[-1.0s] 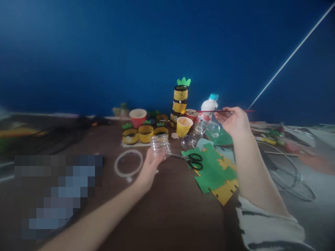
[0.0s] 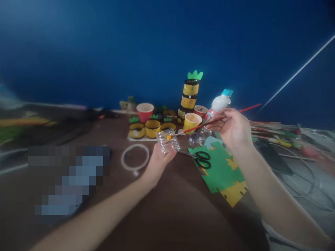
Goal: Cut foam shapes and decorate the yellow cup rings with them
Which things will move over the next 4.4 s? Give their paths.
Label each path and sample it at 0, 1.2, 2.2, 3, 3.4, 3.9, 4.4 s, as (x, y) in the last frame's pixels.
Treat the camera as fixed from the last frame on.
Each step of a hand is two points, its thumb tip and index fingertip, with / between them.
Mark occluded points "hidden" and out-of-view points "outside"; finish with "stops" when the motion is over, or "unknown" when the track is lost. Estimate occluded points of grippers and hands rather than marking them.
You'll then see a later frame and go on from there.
long red paintbrush: (212, 122) (217, 121) (222, 120) (235, 116) (229, 119) (231, 119) (233, 117)
right hand: (225, 114)/(222, 112) (228, 112)/(226, 112) (229, 113)/(227, 111) (243, 109)/(239, 107) (233, 112)/(230, 112) (237, 111)/(233, 111) (237, 110)/(233, 110)

